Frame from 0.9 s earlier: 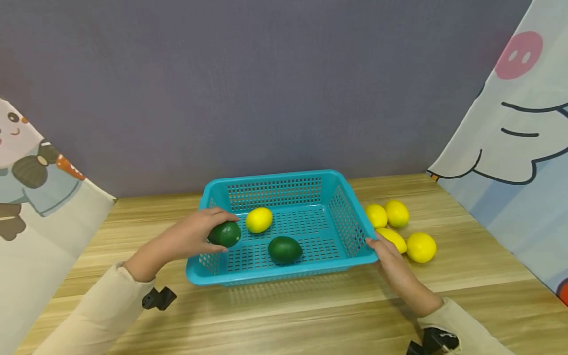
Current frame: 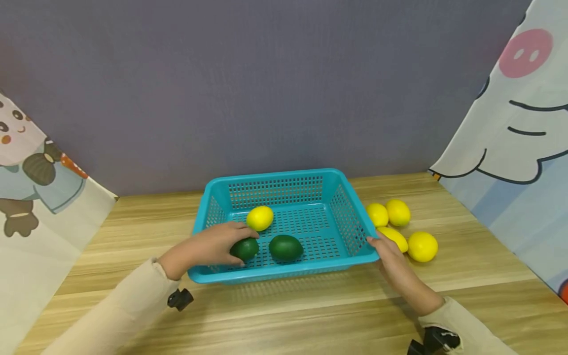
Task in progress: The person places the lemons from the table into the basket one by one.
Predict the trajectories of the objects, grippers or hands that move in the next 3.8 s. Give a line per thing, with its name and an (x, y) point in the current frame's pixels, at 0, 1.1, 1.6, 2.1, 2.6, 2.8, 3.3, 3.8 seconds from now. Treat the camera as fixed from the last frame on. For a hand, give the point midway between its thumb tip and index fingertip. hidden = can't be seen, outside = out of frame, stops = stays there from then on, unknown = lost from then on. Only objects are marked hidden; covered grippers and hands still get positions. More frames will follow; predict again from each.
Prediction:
left hand: (252, 255) (253, 265) (252, 264) (245, 252) (227, 221) (218, 209) (202, 195) (208, 199)

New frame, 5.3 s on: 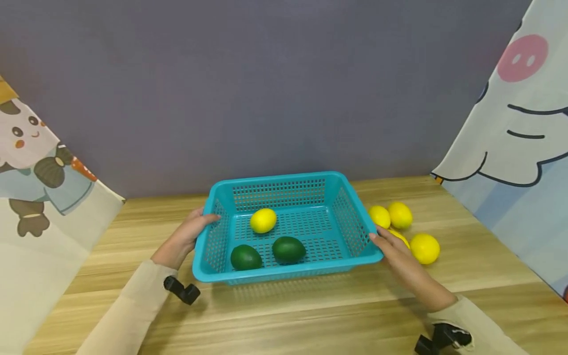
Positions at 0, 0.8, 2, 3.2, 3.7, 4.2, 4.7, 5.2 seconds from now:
yellow lemon: (424, 248) (424, 248) (425, 247) (428, 236) (415, 223) (393, 208) (359, 208) (332, 225)
right hand: (374, 230) (411, 213) (422, 247) (428, 232) (415, 219) (396, 205) (360, 206) (329, 224)

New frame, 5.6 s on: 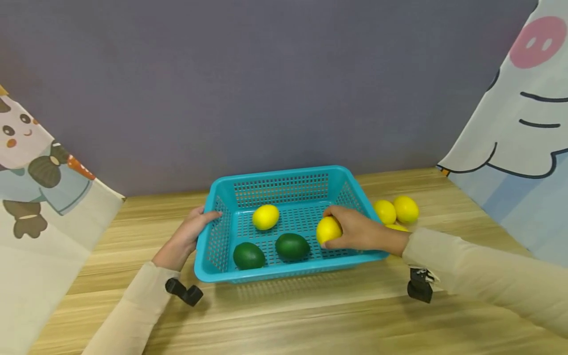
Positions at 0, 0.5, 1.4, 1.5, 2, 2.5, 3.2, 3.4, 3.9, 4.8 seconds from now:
yellow lemon: (330, 232) (331, 244) (334, 246) stops
right hand: (326, 234) (327, 247) (327, 242) (328, 238) (343, 223) (375, 211) (399, 226) (400, 233) (398, 239) (399, 239)

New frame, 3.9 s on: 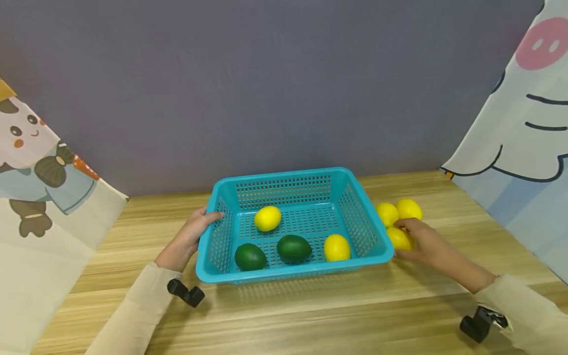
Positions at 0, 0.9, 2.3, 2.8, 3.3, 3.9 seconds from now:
yellow lemon: (400, 241) (399, 241) (386, 198) (352, 191) (326, 184) (309, 186)
right hand: (401, 242) (402, 242) (390, 198) (356, 189) (327, 182) (309, 183)

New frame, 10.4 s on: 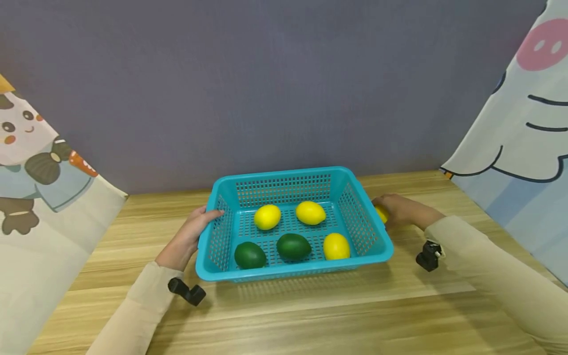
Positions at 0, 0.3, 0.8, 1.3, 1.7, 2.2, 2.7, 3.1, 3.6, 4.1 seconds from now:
yellow lemon: (381, 215) (381, 215) (381, 206) (382, 197) (382, 188) (376, 180) (358, 176) (341, 179) (319, 190) (303, 205)
right hand: (381, 220) (380, 221) (380, 210) (382, 198) (381, 189) (375, 181) (355, 178) (339, 181) (317, 192) (300, 210)

